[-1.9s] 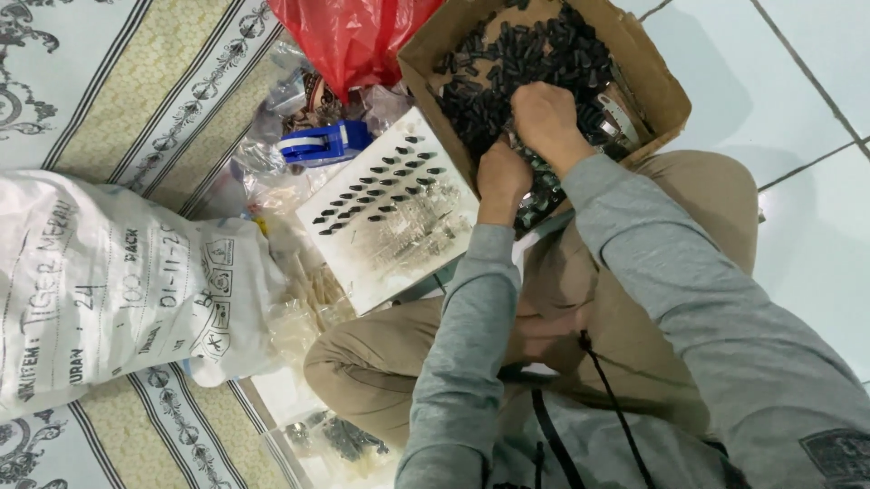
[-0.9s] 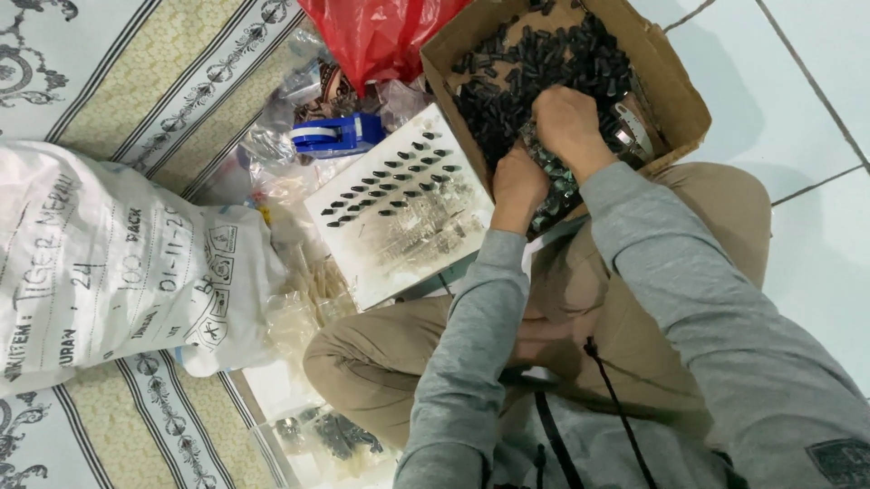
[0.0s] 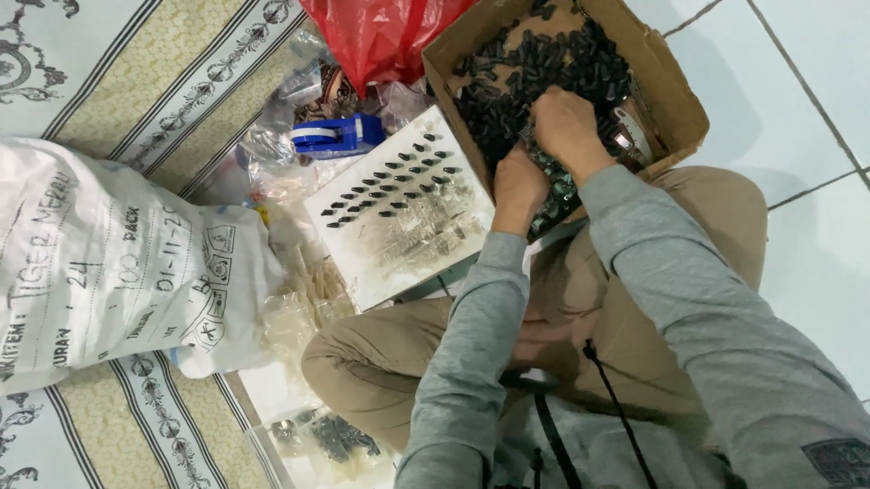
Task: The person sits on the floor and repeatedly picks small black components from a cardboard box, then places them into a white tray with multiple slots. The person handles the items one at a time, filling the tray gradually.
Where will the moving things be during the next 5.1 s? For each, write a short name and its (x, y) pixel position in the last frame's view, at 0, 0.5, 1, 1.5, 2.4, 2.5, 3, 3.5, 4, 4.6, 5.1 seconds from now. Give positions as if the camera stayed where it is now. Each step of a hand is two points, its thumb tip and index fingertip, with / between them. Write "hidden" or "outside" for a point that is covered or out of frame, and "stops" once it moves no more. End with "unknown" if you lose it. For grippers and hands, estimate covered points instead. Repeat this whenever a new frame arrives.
small black plastic component: hidden hidden (518, 149) (434, 239) (444, 237) (446, 240) (433, 230) (374, 224) stops
left hand: (527, 174)/(528, 151) (528, 171)/(521, 150) (519, 150)/(524, 142) (427, 246)/(430, 234) (445, 239)/(442, 227) (444, 243)/(443, 231) (428, 239)/(426, 227) (362, 303)/(338, 268) (373, 284)/(357, 247) (367, 289)/(354, 252) (361, 291)/(349, 255)
right hand: (551, 122)/(544, 125) (538, 114)/(535, 118) (545, 102)/(545, 93) (456, 228)/(452, 216) (449, 237)/(443, 234) (447, 244)/(441, 241) (438, 238)/(438, 220) (374, 235)/(371, 226) (370, 236)/(369, 226) (369, 239)/(368, 228) (365, 243)/(369, 229)

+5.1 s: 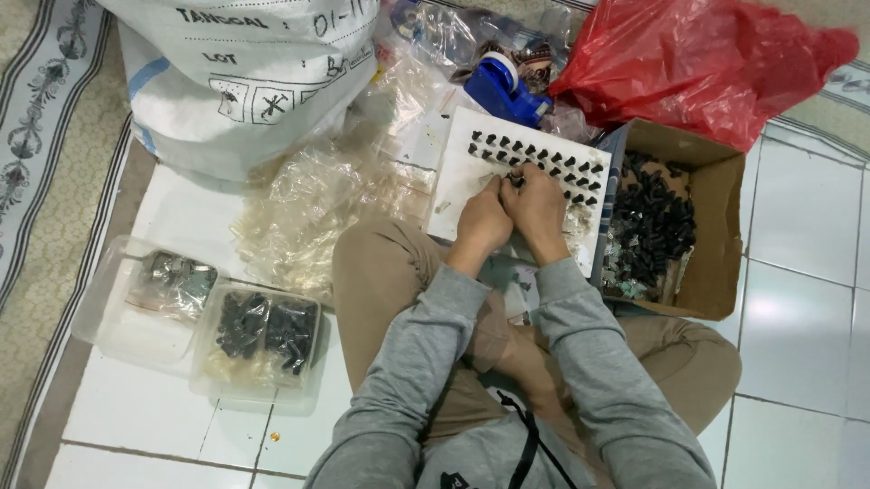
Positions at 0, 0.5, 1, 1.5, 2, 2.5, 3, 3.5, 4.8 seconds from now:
left hand: (501, 215)/(498, 180) (500, 216)/(497, 181) (504, 213)/(490, 177) (516, 286)/(505, 290) (529, 292)/(521, 291) (514, 345)/(505, 348) (532, 313)/(517, 301) (609, 206)/(606, 209) (631, 223)/(633, 211)
right hand: (506, 183)/(513, 177) (506, 185)/(514, 176) (529, 253)/(535, 252) (508, 324)/(512, 313) (524, 312)/(523, 306) (553, 389)/(559, 387) (630, 266)/(629, 262) (620, 250)/(620, 251) (664, 209)/(662, 210)

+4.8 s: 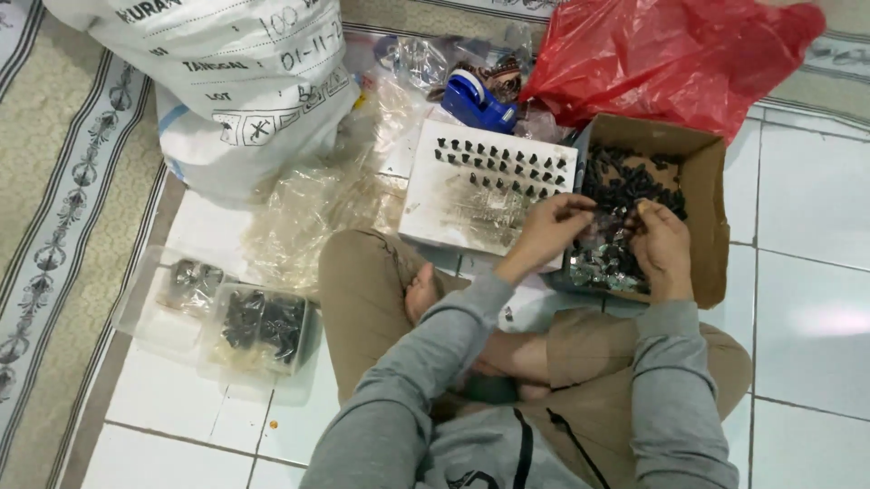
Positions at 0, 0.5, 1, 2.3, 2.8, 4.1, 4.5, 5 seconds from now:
small black plastic component: (593, 209) (505, 212) (498, 207) (452, 167) (462, 176) stops
left hand: (590, 217)/(593, 205) (497, 218)/(502, 206) (490, 207)/(494, 197) (438, 178)/(444, 165) (448, 195)/(449, 174) (457, 191)/(451, 182) (559, 223)/(563, 212) (631, 208)/(631, 207)
right hand: (641, 205)/(639, 206) (518, 215)/(515, 209) (512, 207)/(506, 206) (459, 166)/(463, 161) (466, 178)/(468, 172) (487, 180)/(490, 174) (644, 236)/(649, 234) (648, 232)/(642, 222)

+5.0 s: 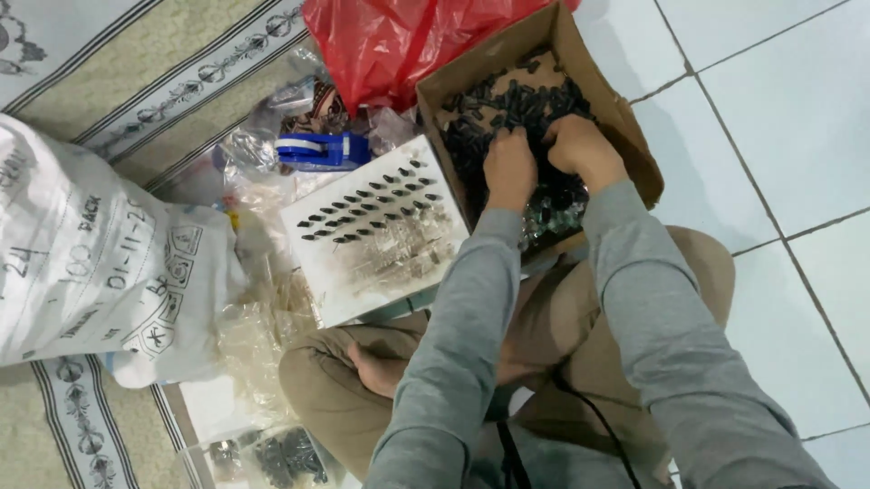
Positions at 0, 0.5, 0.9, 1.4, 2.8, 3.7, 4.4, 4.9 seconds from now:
small black plastic component: hidden hidden (533, 138) (534, 148) (380, 266) (379, 274) (354, 273) (312, 256)
left hand: (520, 144)/(520, 142) (522, 156)/(524, 154) (535, 140)/(527, 125) (533, 144)/(528, 142) (383, 265)/(385, 255) (388, 269)/(382, 259) (365, 267)/(362, 256) (339, 278)/(326, 255)
right hand: (558, 151)/(549, 140) (554, 148)/(554, 145) (549, 137)/(553, 145) (539, 139)/(546, 141) (411, 248)/(409, 246) (399, 261)/(400, 264) (372, 261)/(375, 255) (330, 248)/(327, 246)

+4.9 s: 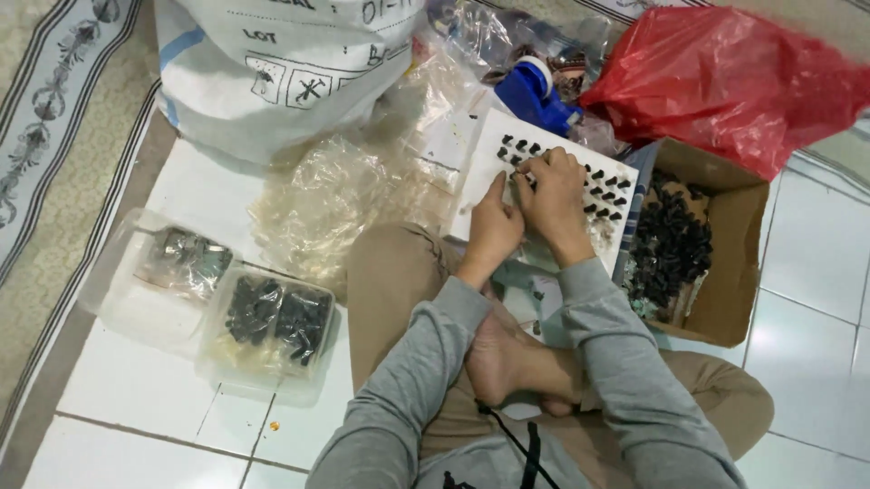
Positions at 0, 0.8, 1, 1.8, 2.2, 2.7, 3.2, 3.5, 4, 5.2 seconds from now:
small black plastic component: hidden hidden hidden hidden hidden (655, 236) (647, 242) (639, 242) (664, 240) (580, 249)
left hand: (511, 207)/(503, 178) (508, 204)/(502, 171) (519, 198)/(505, 174) (650, 269)/(655, 260) (664, 252)/(659, 241) (668, 240)/(666, 237) (668, 247)/(653, 243) (653, 252)/(640, 250) (686, 245)/(674, 237) (586, 255)/(591, 247)
right hand: (520, 178)/(524, 174) (514, 183)/(520, 174) (527, 181)/(535, 178) (677, 272)/(676, 265) (698, 265)/(686, 252) (691, 253)/(679, 249) (685, 248)/(675, 250) (665, 249)/(655, 255) (722, 236)/(715, 235) (599, 253)/(593, 255)

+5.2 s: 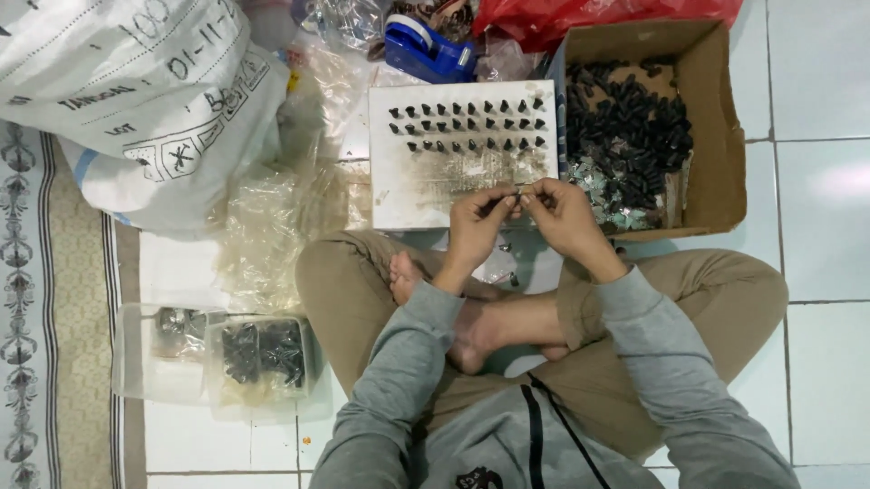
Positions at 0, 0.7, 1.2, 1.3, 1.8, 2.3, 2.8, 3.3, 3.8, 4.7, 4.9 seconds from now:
small black plastic component: (515, 193) (500, 173) (409, 138) (410, 140) (411, 141) (396, 148) stops
clear plastic bag: hidden hidden hidden hidden hidden hidden hidden (267, 228) (264, 217) (289, 249) (396, 246)
left hand: (515, 199)/(518, 189) (492, 180)/(495, 169) (391, 185)/(376, 158) (390, 187)/(376, 159) (391, 187)/(380, 156) (379, 157)/(381, 165) (413, 174)/(416, 201) (278, 220)/(250, 218) (269, 239)/(267, 236) (277, 231)/(274, 230) (378, 226)/(389, 235)
right hand: (524, 194)/(519, 198) (497, 180)/(496, 177) (399, 146)/(398, 140) (399, 144)/(398, 140) (402, 150)/(400, 143) (402, 145)/(401, 134) (522, 249)/(524, 247) (490, 289)/(490, 281) (492, 294)/(496, 286) (479, 286)/(473, 271) (501, 273)/(481, 257)

